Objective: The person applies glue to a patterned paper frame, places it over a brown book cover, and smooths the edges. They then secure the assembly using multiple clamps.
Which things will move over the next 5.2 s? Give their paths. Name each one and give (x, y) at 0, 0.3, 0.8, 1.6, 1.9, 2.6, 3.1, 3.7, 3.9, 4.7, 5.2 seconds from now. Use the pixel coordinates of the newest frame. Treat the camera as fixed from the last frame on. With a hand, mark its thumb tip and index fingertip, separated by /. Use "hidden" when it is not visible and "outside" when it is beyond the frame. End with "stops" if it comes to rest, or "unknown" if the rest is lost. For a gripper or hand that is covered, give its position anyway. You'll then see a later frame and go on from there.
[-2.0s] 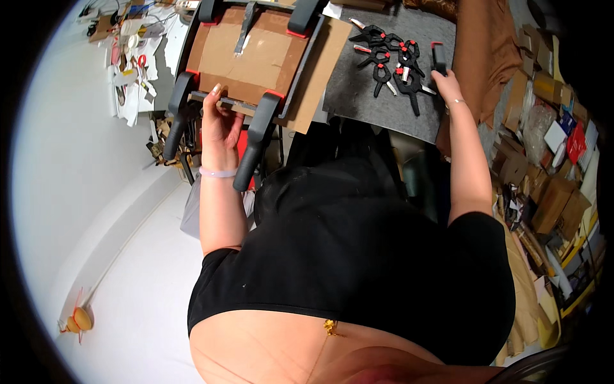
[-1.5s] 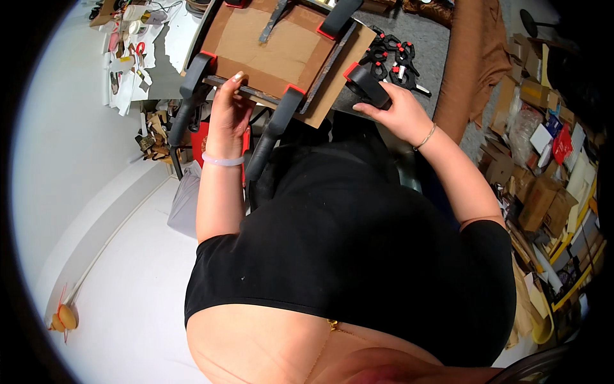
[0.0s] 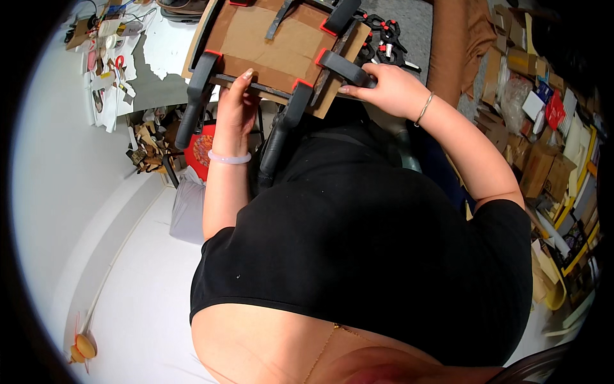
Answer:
brown book cover assembly with clamped frame: (269, 42) (270, 44) (243, 57) (242, 60) (251, 65) (267, 77) (271, 80) stops
large black spring clamp with red tips: (349, 71) (346, 74) (311, 91) (241, 125) (203, 123) (194, 112) (197, 112) (199, 116) stops
large black spring clamp with red tips: (391, 58) (391, 58) (394, 50) (422, 71) (379, 37) (348, 64) (348, 70) (346, 67) (347, 68) (350, 73) (350, 74)
left hand: (247, 75)/(246, 67) (243, 74)/(248, 69) (218, 84)/(222, 82) (209, 60)/(213, 55) (233, 50)/(235, 46) (261, 48)/(262, 47) (267, 51)/(264, 49) (266, 53)/(263, 50) (267, 54)/(265, 52) (269, 55)/(262, 54) (267, 56)/(264, 49)
right hand: (344, 94)/(369, 86) (345, 95)/(364, 88) (381, 56)/(411, 44) (424, 87)/(430, 86) (393, 53)/(399, 40) (367, 73)/(367, 50) (362, 78)/(365, 55) (362, 76)/(370, 55) (365, 77)/(370, 55) (365, 79)/(370, 57) (366, 85)/(370, 60)

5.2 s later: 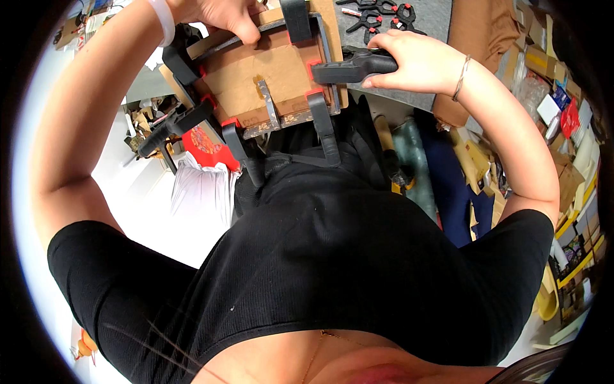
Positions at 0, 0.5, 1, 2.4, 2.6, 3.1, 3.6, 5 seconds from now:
brown book cover assembly with clamped frame: (259, 79) (226, 29) (235, 29) (239, 47) (239, 48) (243, 52) stops
large black spring clamp with red tips: (178, 127) (187, 114) (224, 113) (225, 131) (225, 135) stops
large black spring clamp with red tips: (353, 68) outside outside outside outside outside outside outside
small black spring clamp with red tips: hidden (403, 30) (375, 35) (317, 42) (315, 43) (301, 49) (298, 48) (303, 53)
left hand: (248, 48)/(249, 38) (193, 6)/(203, 0) (195, 17)/(203, 16) (201, 34)/(209, 35) (203, 35)/(212, 37) (208, 36)/(211, 41) (210, 38)/(215, 40) (209, 41)/(216, 42)
right hand: (372, 82)/(378, 50) (409, 36)/(422, 35) (367, 47)/(380, 44) (311, 48)/(324, 45) (310, 51)/(323, 46) (306, 55)/(318, 52) (305, 58)/(319, 55) (328, 59)/(329, 62)

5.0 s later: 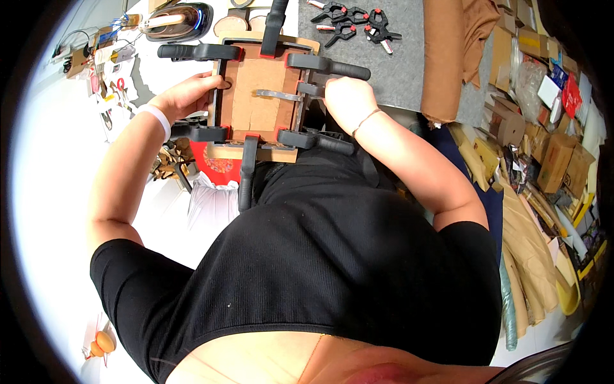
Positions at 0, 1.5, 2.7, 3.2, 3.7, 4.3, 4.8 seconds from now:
brown book cover assembly with clamped frame: (258, 95) (198, 136) (192, 136) (196, 137) (196, 132) (194, 98) (250, 106)
large black spring clamp with red tips: (248, 171) (244, 184) (236, 186) (238, 189) (240, 184) (253, 143) (275, 172)
large black spring clamp with red tips: (274, 23) (145, 91) (145, 87) (148, 89) (148, 80) (122, 69) (204, 36)
small black spring clamp with red tips: (312, 90) (379, 18) hidden hidden hidden hidden hidden
bunch of small black spring clamps: (355, 23) (355, 23) (354, 20) (362, 16) (368, 17) (519, 234) (552, 279)
left hand: (224, 83)/(229, 82) (169, 155)/(174, 149) (165, 155)/(168, 150) (168, 155)/(170, 152) (167, 149)/(169, 146) (161, 128)/(169, 124) (236, 148)/(243, 141)
right hand: (335, 95)/(337, 96) (380, 28)/(386, 18) (372, 33)/(364, 15) (379, 32)/(374, 14) (379, 24)/(375, 14) (511, 187)/(516, 183) (552, 265)/(553, 264)

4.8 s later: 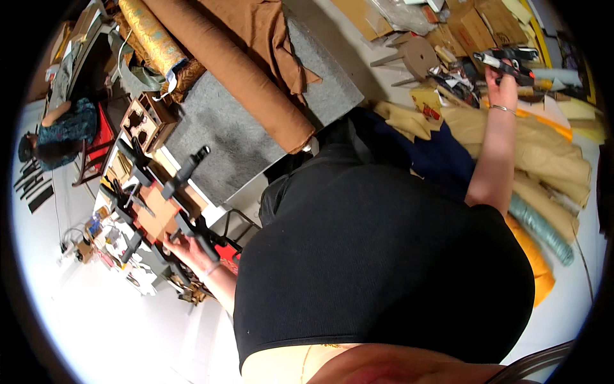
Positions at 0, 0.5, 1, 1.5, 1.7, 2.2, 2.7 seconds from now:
brown book cover assembly with clamped frame: (156, 211) (162, 190) (169, 83) (162, 35) (146, 5) (129, 17) (127, 40)
large black spring clamp with red tips: (197, 233) (212, 206) (240, 97) outside outside (145, 8) (143, 34)
large black spring clamp with red tips: (117, 199) (116, 197) (119, 136) (109, 81) (103, 33) (98, 25) (102, 44)
bunch of small black spring clamps: (507, 64) (517, 11) outside hidden hidden outside outside
left hand: (163, 234)/(168, 229) (172, 220)/(175, 213) (176, 107)/(185, 110) (170, 47)/(175, 45) (148, 12)/(156, 13) (129, 16)/(133, 18) (129, 28)/(135, 39)
right hand: (502, 58)/(501, 57) (516, 14)/(513, 10) outside unknown

